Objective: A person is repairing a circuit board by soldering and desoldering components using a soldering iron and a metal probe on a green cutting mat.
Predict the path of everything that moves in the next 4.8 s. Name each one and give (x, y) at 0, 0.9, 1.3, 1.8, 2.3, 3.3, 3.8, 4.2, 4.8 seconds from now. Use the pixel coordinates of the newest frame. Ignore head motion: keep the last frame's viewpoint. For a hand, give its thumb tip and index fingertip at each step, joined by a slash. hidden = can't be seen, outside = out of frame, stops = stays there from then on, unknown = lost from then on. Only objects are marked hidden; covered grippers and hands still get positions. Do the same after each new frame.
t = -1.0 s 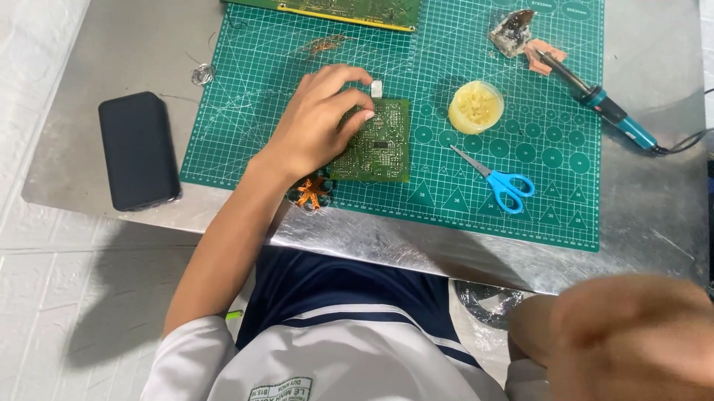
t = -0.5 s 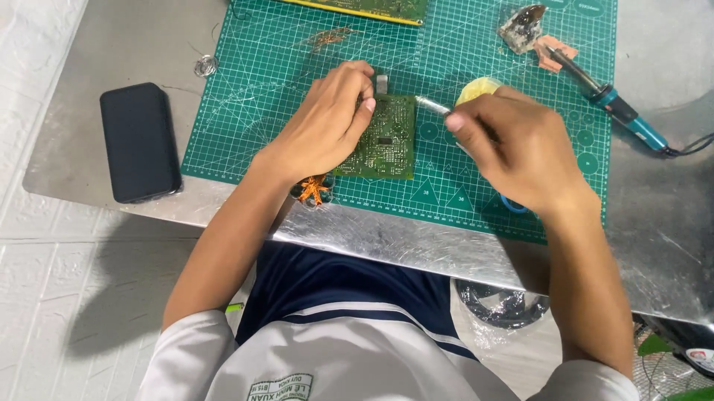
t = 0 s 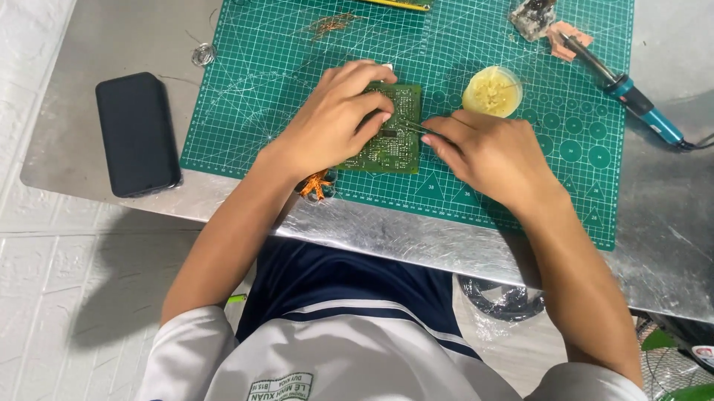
metal tweezers: (425, 131) (420, 130) (420, 129) (421, 130) (426, 128) (427, 123) (428, 124) (427, 124) (439, 126)
left hand: (389, 118)/(387, 117) (392, 123)/(392, 121) (391, 124)/(395, 119) (392, 120)/(392, 120) (394, 118)/(395, 116) (398, 116)/(397, 110) (397, 117)/(400, 109) (399, 120)/(399, 109) (379, 103)/(395, 97)
right hand: (429, 141)/(428, 126) (421, 137)/(421, 125) (423, 135)/(423, 126) (423, 136)/(423, 126) (426, 130)/(423, 126) (432, 124)/(425, 127) (432, 125)/(425, 126) (433, 126)/(424, 129) (439, 128)/(439, 133)

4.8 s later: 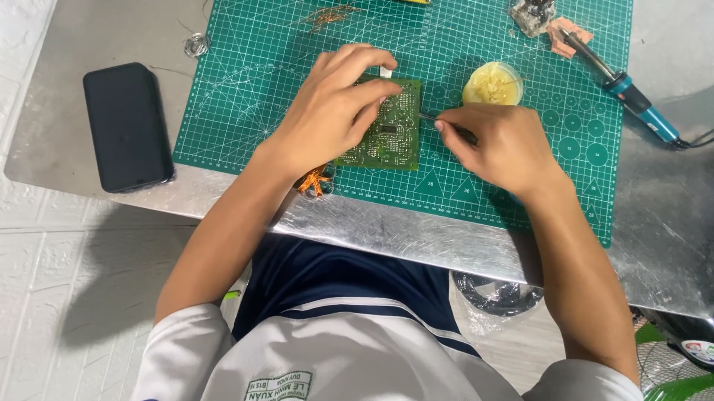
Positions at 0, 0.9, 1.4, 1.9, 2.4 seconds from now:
small green circuit board: (379, 123) (389, 116) (391, 113) (391, 113) (386, 115)
left hand: (380, 98)/(397, 92) (381, 172)/(405, 59) (382, 170)/(406, 59) (383, 169)/(406, 61) (382, 169)/(400, 61)

